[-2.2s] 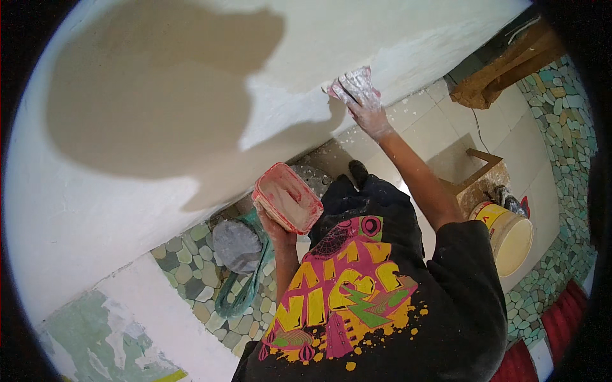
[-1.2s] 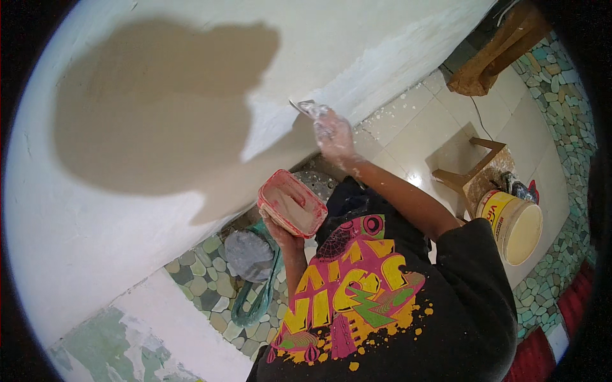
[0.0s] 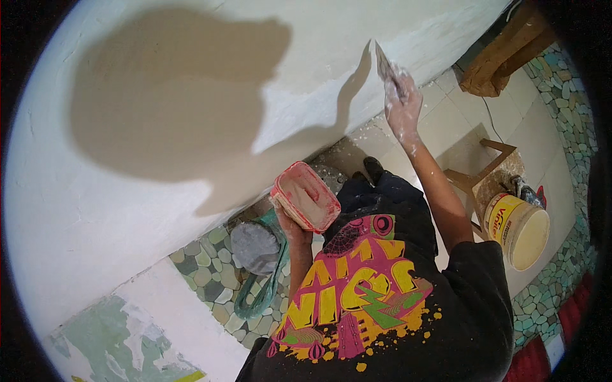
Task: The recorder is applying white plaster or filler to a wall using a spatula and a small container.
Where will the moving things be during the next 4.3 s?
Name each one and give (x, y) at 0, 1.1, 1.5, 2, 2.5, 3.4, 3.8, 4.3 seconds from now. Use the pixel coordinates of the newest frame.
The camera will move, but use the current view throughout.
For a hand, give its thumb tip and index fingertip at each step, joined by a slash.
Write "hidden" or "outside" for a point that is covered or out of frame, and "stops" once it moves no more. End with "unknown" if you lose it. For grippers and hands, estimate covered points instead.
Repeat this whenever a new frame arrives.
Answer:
red plastic plaster container: (306, 197) (304, 196) (305, 195) (305, 197) (296, 186) (303, 177) (305, 181) (305, 190)
plaster-covered red spatula: (384, 63) (320, 98) (329, 80) (343, 112) (402, 86) (400, 48) (430, 80) (390, 67)
left hand: (275, 202)/(286, 184) (271, 204)/(282, 184) (273, 205)/(283, 184) (275, 205)/(285, 185) (265, 192)/(276, 174) (271, 183)/(281, 164) (274, 187)/(284, 168) (275, 195)/(285, 177)
right hand: (386, 87)/(384, 71) (333, 114)/(325, 101) (328, 105)/(326, 84) (349, 125)/(339, 111) (415, 86)/(411, 83) (420, 40)/(410, 39) (441, 83)/(437, 79) (390, 78)/(390, 64)

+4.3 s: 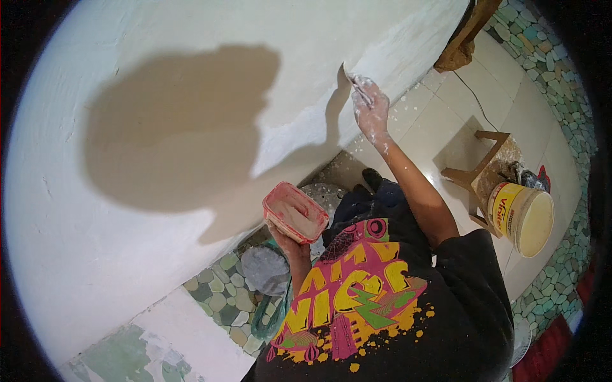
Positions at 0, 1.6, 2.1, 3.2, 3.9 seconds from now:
red plastic plaster container: (295, 213) (300, 213) (296, 213) (292, 222) (292, 201)
plaster-covered red spatula: (355, 81) (382, 46) (340, 85) (385, 41) (386, 9)
left hand: (268, 222)/(276, 203) (271, 222)/(281, 204) (269, 223)/(278, 204) (267, 235)/(275, 213) (265, 212)/(276, 191)
right hand: (357, 93)/(355, 78) (386, 60)/(384, 50) (354, 97)/(349, 80) (386, 55)/(386, 41) (388, 34)/(385, 12)

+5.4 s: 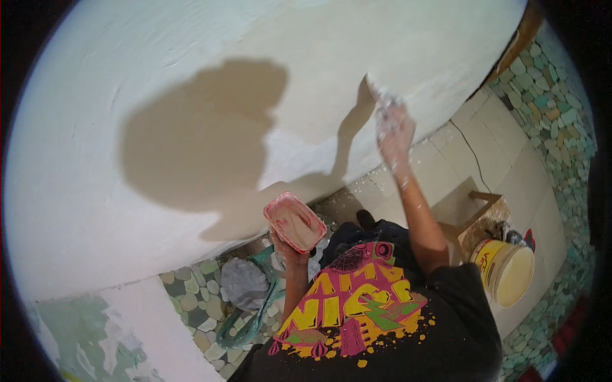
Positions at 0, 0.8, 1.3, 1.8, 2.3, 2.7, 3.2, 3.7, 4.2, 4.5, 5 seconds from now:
red plastic plaster container: (295, 223) (290, 232) (278, 243) (269, 250) (267, 254) stops
plaster-covered red spatula: (378, 91) (324, 169) (317, 177) (324, 160) (319, 156) (316, 151) (308, 151) (294, 144) (308, 138) (327, 159) (310, 145)
left hand: (270, 227)/(284, 210) (265, 243)/(276, 223) (255, 254)/(265, 236) (249, 261)/(258, 244) (247, 264)/(255, 246) stops
right hand: (380, 111)/(381, 95) (340, 156)/(331, 140) (336, 159)/(320, 155) (339, 157)/(334, 149) (330, 147)/(324, 145) (325, 144)/(318, 141) (318, 139)/(311, 138) (302, 132)/(293, 134) (318, 142)/(314, 130) (333, 158)/(331, 148) (319, 140)/(316, 136)

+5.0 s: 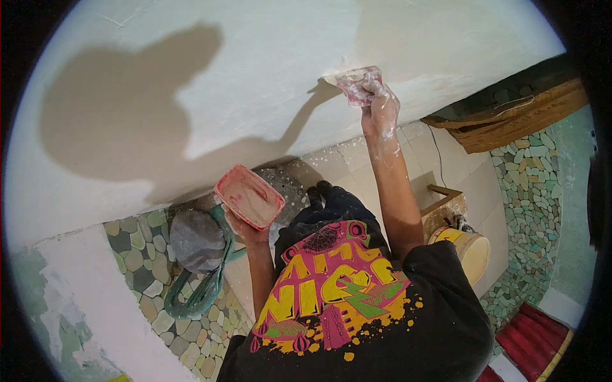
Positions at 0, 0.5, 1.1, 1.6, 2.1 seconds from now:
plaster-covered red spatula: (356, 84) (368, 72) (364, 76) (349, 96) (343, 94)
right hand: (368, 83)/(366, 79) (368, 95)/(368, 71) (360, 102)/(353, 75) (348, 117)/(338, 93) (342, 110)/(335, 88)

